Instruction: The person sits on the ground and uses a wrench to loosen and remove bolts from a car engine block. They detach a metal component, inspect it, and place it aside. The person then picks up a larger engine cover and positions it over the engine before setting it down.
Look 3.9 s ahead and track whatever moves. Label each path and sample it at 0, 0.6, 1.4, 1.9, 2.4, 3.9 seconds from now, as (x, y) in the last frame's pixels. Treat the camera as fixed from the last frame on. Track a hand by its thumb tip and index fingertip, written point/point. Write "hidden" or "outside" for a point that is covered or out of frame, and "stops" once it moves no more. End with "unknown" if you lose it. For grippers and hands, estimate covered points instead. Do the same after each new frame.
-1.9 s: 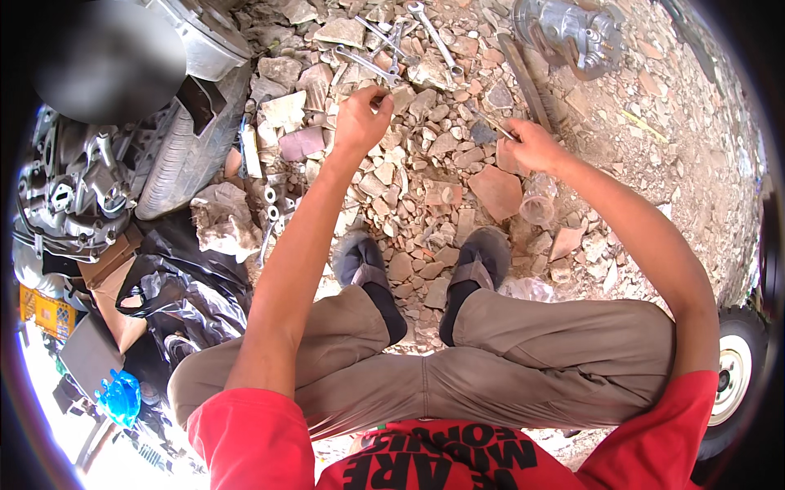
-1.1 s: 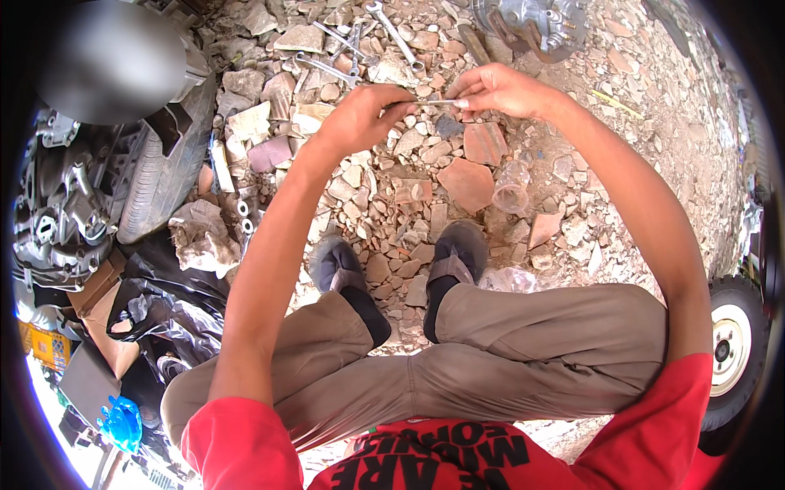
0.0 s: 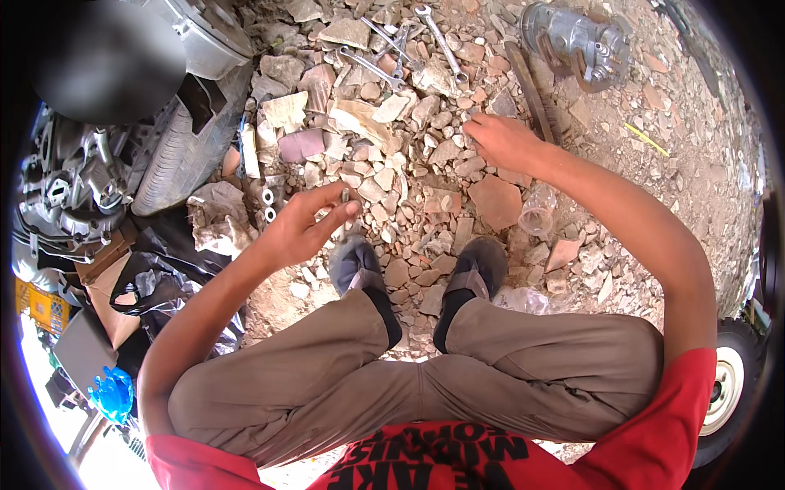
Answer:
long steel bolts: (345, 201) (305, 176) (314, 187) (340, 155) hidden (259, 163)
long tan stone slab: (363, 124) (363, 124) (363, 124) (363, 124) (352, 120) (266, 119)
left hand: (354, 209)/(353, 210) (323, 179)/(308, 190) (330, 190)/(316, 200) (336, 168)/(344, 137) (332, 124)/(333, 116) (268, 167)/(262, 155)
right hand: (478, 141)/(476, 134) (483, 176)/(479, 162) (487, 161)/(474, 138) (433, 96)/(390, 83) (393, 101)/(373, 85) (365, 151)/(353, 137)

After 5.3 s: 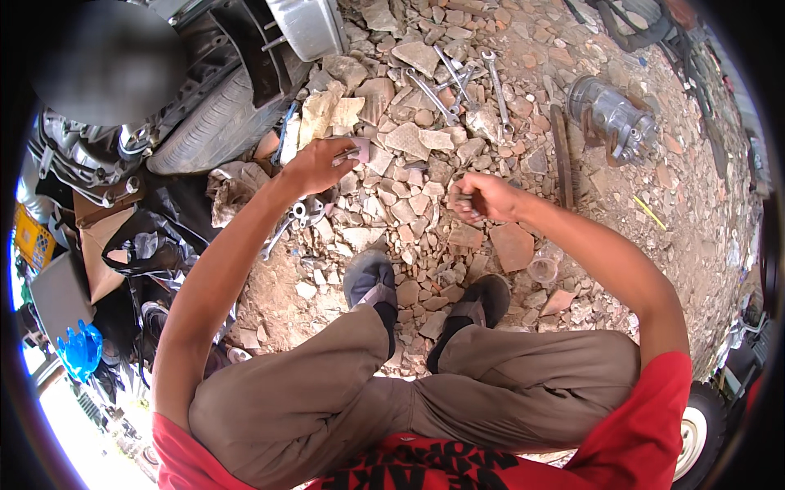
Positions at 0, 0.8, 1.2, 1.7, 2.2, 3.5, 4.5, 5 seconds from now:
long steel bolts: (346, 156) hidden hidden hidden hidden (370, 139) (420, 153) (473, 162)
short dark bolt: (466, 197) (519, 175) hidden hidden hidden hidden (521, 203) (499, 201)
flat pale stone shard: (407, 140) (407, 140) (407, 140) (404, 143) (374, 129) stops
left hand: (353, 164)/(351, 151) (415, 132)/(420, 115) (391, 135)/(393, 105) (399, 157)/(401, 129) (367, 131)/(361, 101) (372, 144)/(372, 126) (430, 161)/(425, 152) (504, 187)/(488, 194)
right hand: (461, 188)/(464, 201) (507, 158)/(514, 176) (488, 172)/(474, 147) (487, 160)/(468, 141) (487, 158)/(466, 138) (520, 150)/(515, 134) (510, 190)/(509, 197) (517, 186)/(487, 208)

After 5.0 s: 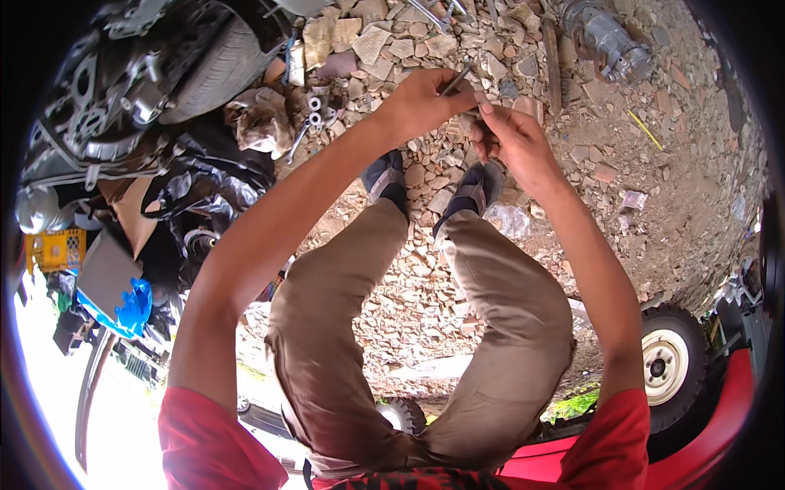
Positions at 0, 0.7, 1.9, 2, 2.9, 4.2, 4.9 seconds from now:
long steel bolts: (455, 82) (389, 416) outside outside hidden hidden hidden
short dark bolt: (475, 114) (424, 419) outside outside hidden hidden hidden
left hand: (480, 102)/(469, 105) (406, 415)/(410, 417) outside outside unknown
right hand: (488, 104)/(466, 118) (419, 429)/(425, 419) outside outside unknown

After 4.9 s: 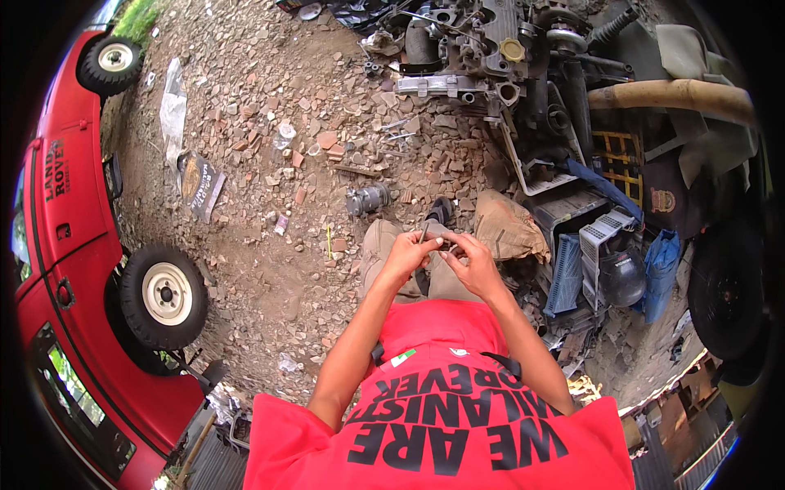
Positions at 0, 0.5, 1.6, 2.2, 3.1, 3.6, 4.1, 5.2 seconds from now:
long steel bolts: (423, 233) (398, 227) (402, 156) (394, 126) (329, 125) (324, 128) (334, 127) (375, 178)
short dark bolt: (449, 246) (424, 223) (420, 157) (410, 138) (396, 147) hidden hidden hidden
left hand: (441, 240)/(442, 241) (412, 222)/(414, 221) (408, 156)/(403, 153) (398, 126)/(396, 123) (337, 121)/(335, 121) (331, 124)/(327, 124) (343, 125)/(335, 124) (378, 182)/(371, 179)
right hand: (446, 254)/(446, 237) (423, 229)/(423, 214) (415, 148)/(413, 156) (400, 139)/(402, 139) (390, 150)/(391, 147) (382, 150)/(383, 144) (390, 151)/(397, 146) (403, 144)/(399, 142)

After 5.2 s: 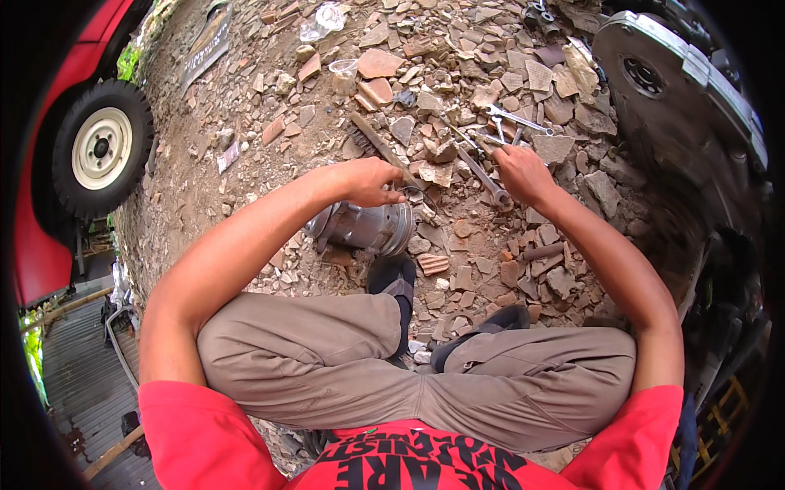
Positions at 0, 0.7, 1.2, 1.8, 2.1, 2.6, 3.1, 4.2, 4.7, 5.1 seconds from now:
long steel bolts: (405, 187) hidden hidden hidden hidden hidden hidden (407, 184) (457, 118) (493, 133)
thin screwdriver: (465, 136) (465, 136) (465, 136) (463, 118) (466, 128) (455, 131) (462, 124) (459, 121) hidden hidden
left hand: (402, 201)/(395, 183) (396, 197)/(393, 178) (391, 205)/(393, 183) (395, 211)/(395, 188) (398, 209)/(397, 187) (397, 212)/(396, 189) (398, 214)/(396, 191) (405, 195)/(403, 173) (448, 107)/(453, 110) (498, 132)/(500, 130)
right hand: (504, 166)/(499, 158) (533, 167)/(533, 156) (499, 168)/(498, 157) (484, 124)/(491, 127) (477, 143)/(482, 138) (464, 152)/(462, 146) (476, 164)/(470, 159) (475, 156)/(474, 152) (479, 136)/(482, 121) (516, 165)/(518, 139)

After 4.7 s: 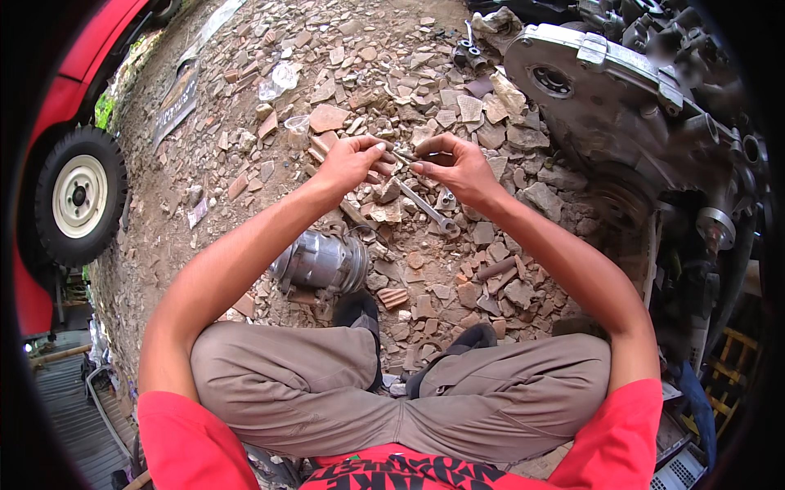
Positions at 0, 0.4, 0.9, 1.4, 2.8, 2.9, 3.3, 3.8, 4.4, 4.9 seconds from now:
long steel bolts: (395, 156) (424, 163) (426, 173) (425, 169) hidden hidden hidden hidden hidden hidden
left hand: (386, 147)/(392, 150) (427, 160)/(431, 160) (438, 170)/(437, 171) (439, 172)/(439, 170) (388, 235)/(389, 217) (388, 241)/(388, 225) (398, 264)/(398, 250) (393, 256)/(394, 243) (402, 260)/(399, 244) (398, 265)/(397, 249)
right hand: (414, 168)/(416, 155) (446, 185)/(447, 164) (450, 191)/(446, 187) (488, 165)/(487, 167) (494, 87)/(493, 100) (495, 89)/(493, 101) (499, 83)/(491, 93) (511, 82)/(494, 92) (521, 81)/(505, 99) (516, 81)/(501, 93)

